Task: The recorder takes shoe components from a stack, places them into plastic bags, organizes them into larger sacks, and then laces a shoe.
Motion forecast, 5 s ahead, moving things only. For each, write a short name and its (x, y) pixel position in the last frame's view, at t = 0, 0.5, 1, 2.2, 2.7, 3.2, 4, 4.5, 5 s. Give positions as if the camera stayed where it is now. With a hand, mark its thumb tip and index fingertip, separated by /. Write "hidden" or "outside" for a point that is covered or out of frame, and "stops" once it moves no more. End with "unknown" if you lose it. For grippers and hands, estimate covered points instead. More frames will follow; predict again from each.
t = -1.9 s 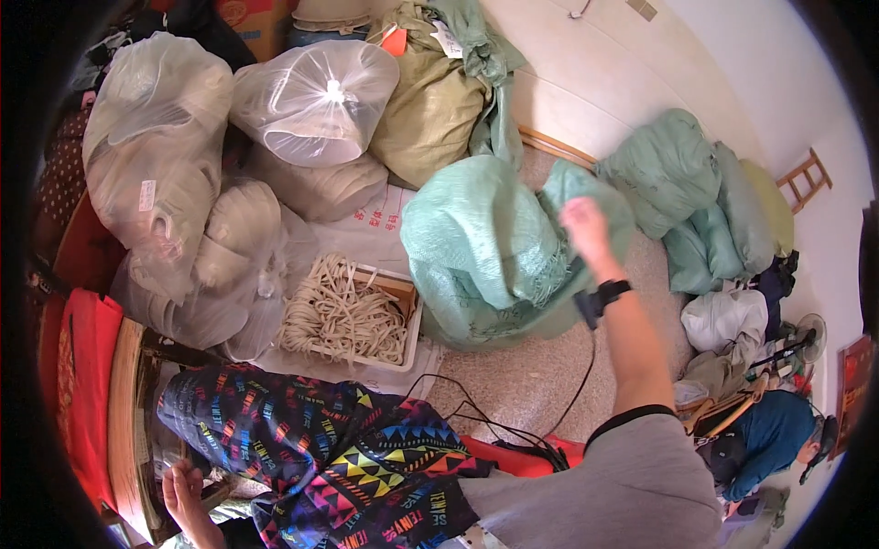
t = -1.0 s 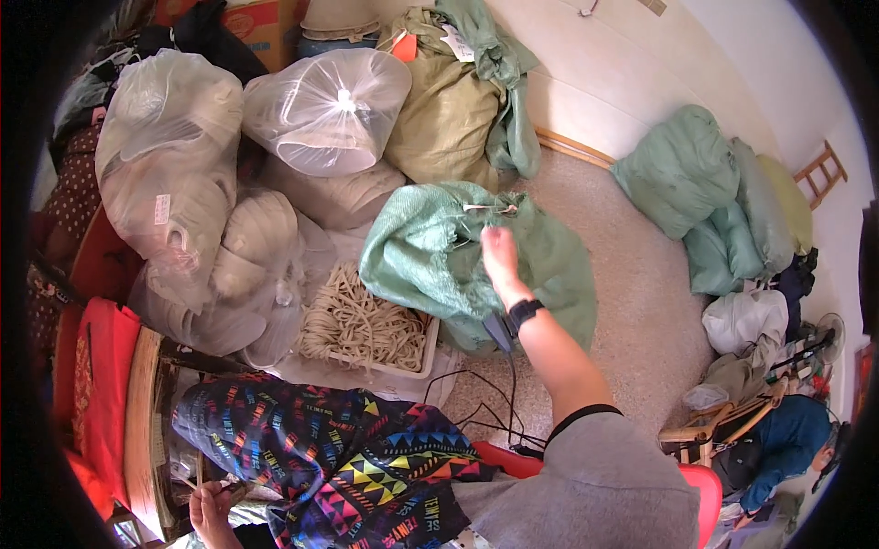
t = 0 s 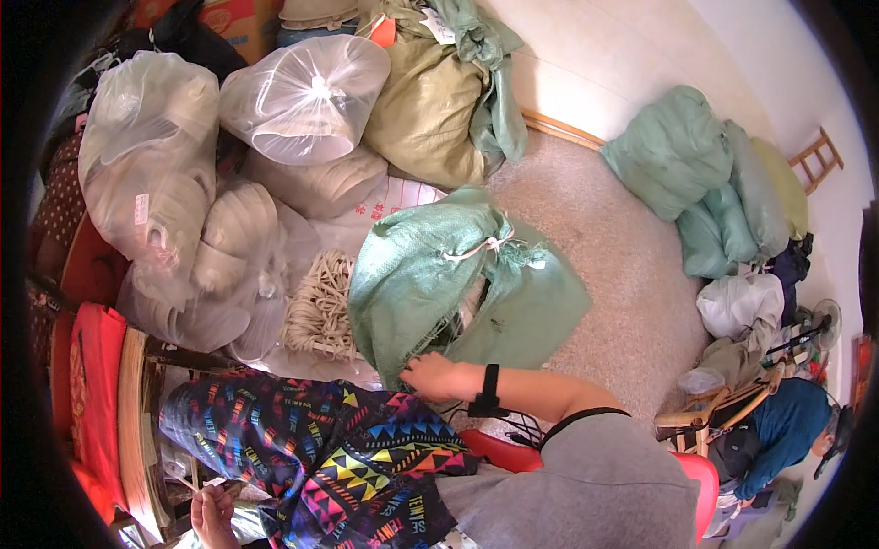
green woven sack with string tie: (460, 288) (455, 292) (461, 279) (321, 414) hidden hidden hidden hidden hidden
left hand: (205, 494)/(217, 486) (210, 495)/(223, 488) (205, 490)/(216, 481) outside outside outside outside outside outside
right hand: (414, 393)/(412, 377) (447, 312)/(456, 306) (498, 237)/(502, 235) (177, 387)/(174, 389) (171, 484)/(169, 498) (176, 504)/(176, 515) unknown

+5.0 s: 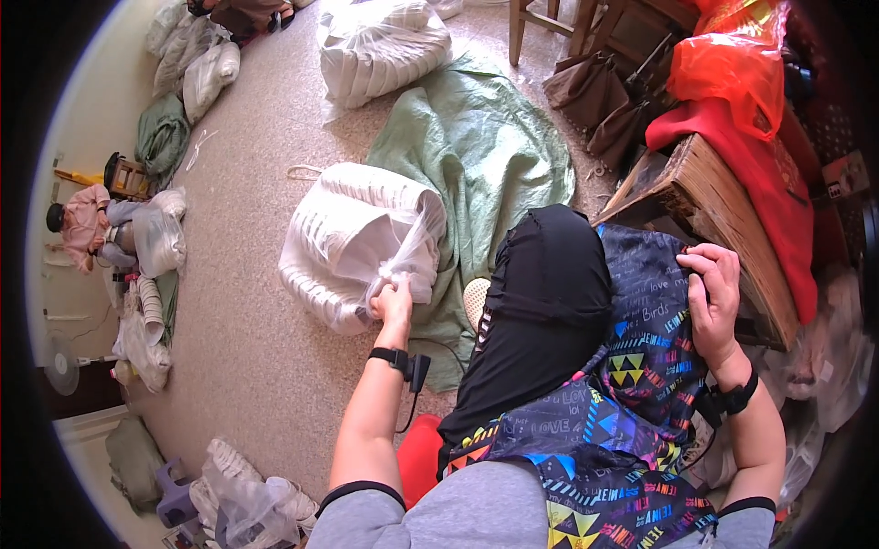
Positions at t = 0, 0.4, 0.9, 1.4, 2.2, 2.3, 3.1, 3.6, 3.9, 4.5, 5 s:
clear plastic bag of white shoe uppers: (361, 247) (354, 244) (359, 255) (353, 261) (357, 252) (360, 251) (364, 247) (364, 257) (363, 255) (362, 254) (358, 266)
left hand: (408, 274)/(394, 282) (369, 303)/(376, 302) (393, 320)/(404, 318) (337, 329)/(348, 320) (386, 330)/(382, 331) (390, 340)/(385, 339) (387, 322)/(383, 309) (429, 395)/(428, 388) (395, 466)/(395, 461) (403, 334)/(383, 329) (477, 313)/(487, 297)
right hand: (699, 279)/(689, 261) (699, 277)/(689, 259) (691, 275)/(683, 259) (533, 300)/(528, 281) (575, 294)/(554, 266) (577, 293)/(554, 265) (572, 295)/(549, 267) (566, 294)/(539, 266) (570, 293)/(547, 265) (567, 294)/(543, 268) (495, 327)/(487, 262)

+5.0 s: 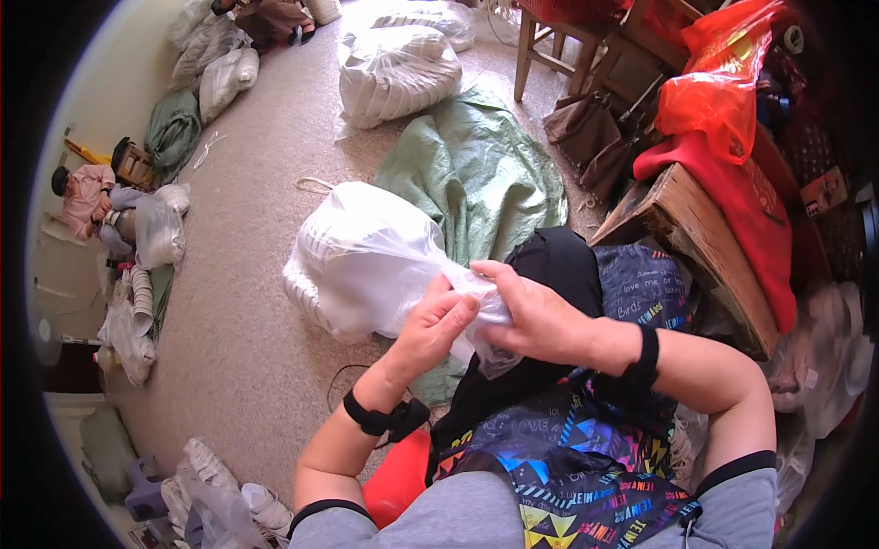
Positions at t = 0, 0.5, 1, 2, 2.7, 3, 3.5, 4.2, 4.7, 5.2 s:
clear plastic bag of white shoe uppers: (368, 264) (383, 258) (383, 254) (394, 249) (409, 259) (412, 250) (407, 260) (413, 253) (511, 246) (511, 246)
white sneaker upper: hidden hidden hidden hidden hidden hidden hidden hidden (534, 57) (710, 94)
left hand: (475, 314)/(483, 301) (461, 317)/(415, 290) (369, 275)/(381, 265) (395, 264)/(384, 240) (439, 271)/(431, 243) (491, 292)/(498, 267) (352, 255)/(337, 265) (398, 247)/(406, 219) (431, 45)/outside outside
right hand: (491, 326)/(486, 267) (534, 226)/(523, 227) (545, 217)/(531, 213) (572, 215)/(564, 206) (532, 286)/(523, 277) (486, 296)/(480, 274) (502, 230)/(520, 212) (535, 211)/(543, 190) (616, 183)/(599, 165) (806, 183)/(727, 107)

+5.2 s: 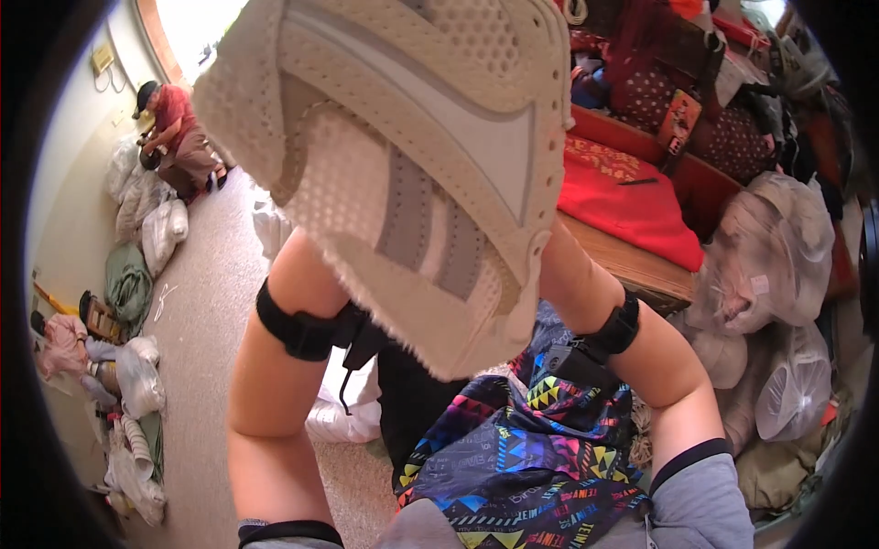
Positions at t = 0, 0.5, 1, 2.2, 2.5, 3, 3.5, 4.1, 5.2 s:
green woven sack with string tie: hidden (670, 511) (670, 511) (670, 511) (670, 511) (679, 529) (673, 532) (666, 542) (718, 494)
white sneaker upper: (405, 165) (625, 295) (619, 333) (620, 345) stops
left hand: (363, 106)/(389, 82) (550, 261)/(573, 282) (579, 321)/(576, 294) (567, 326)/(568, 312) (570, 328)/(572, 319) (554, 327)/(553, 320) (538, 335)/(538, 332) (522, 337)/(521, 335) (569, 345)/(572, 338)
right hand: (536, 158)/(448, 153) (655, 288)/(641, 279) (650, 323)/(657, 313) (640, 423)/(646, 424) (645, 419)/(647, 420) (629, 521)/(652, 508) (651, 545)/(651, 543) outside/(619, 548) (646, 414)/(647, 415)

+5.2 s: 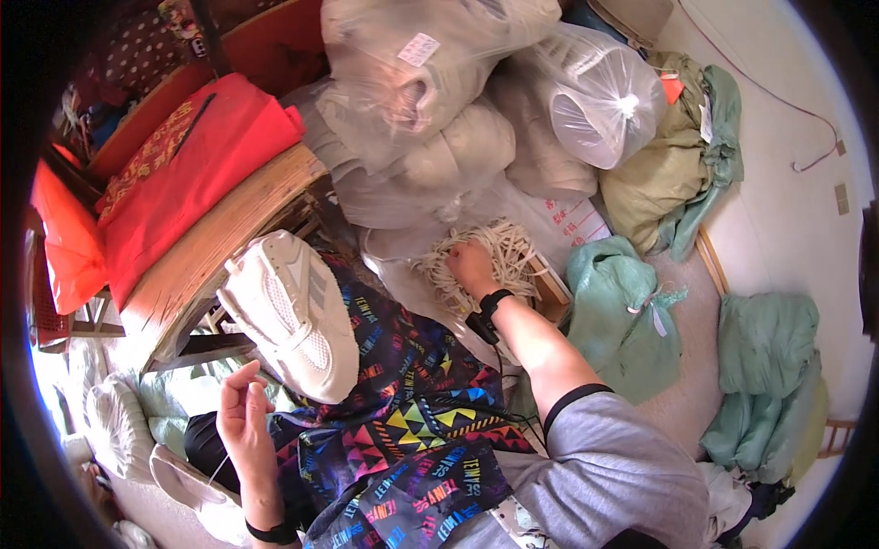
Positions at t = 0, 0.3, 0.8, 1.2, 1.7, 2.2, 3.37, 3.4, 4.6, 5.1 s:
cream shoelace: (464, 258) (468, 242) (365, 305) (365, 333) (328, 382) (308, 329) (300, 330) (300, 330) (318, 313) (325, 321)
left hand: (255, 381)/(256, 364) (260, 384)/(256, 363) (319, 390)/(349, 395) (326, 399)/(346, 398) (329, 386)/(345, 384) (305, 352)/(295, 332) (302, 360)/(280, 324) (300, 358)/(279, 323) (143, 418)/(141, 403) (128, 431)/(128, 421)
right hand: (455, 255)/(458, 252) (461, 227)/(460, 230) (446, 209)/(447, 209) (423, 244)/(408, 235) (335, 379)/(331, 368) (324, 315)/(328, 307) (310, 319)/(318, 311) (309, 318)/(317, 311) (504, 246)/(496, 240) (622, 269)/(620, 274)

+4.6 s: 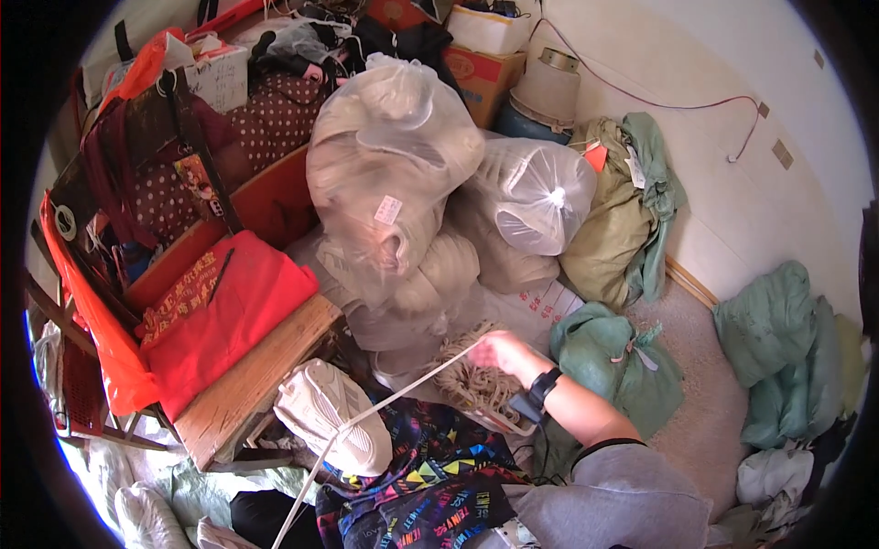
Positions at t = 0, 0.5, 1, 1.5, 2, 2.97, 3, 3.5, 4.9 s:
cream shoelace: (350, 423) (354, 432) (350, 424) (344, 432) (343, 436) (349, 431) (349, 431) (358, 429) (331, 435)
left hand: (201, 513)/(198, 501) (182, 525)/(182, 517) (296, 441)/(304, 440) (332, 449)/(338, 458) (333, 450)/(338, 462) (337, 457)/(327, 447) (336, 456)/(327, 446) (329, 444)/(324, 446) (325, 439)/(324, 428)
right hand: (486, 345)/(478, 342) (601, 330)/(600, 335) (384, 387)/(385, 389) (364, 421)/(373, 419) (358, 422)/(361, 415) (360, 413)/(340, 413) (359, 413)/(340, 412) (359, 423)/(337, 421) (340, 421)/(336, 413)

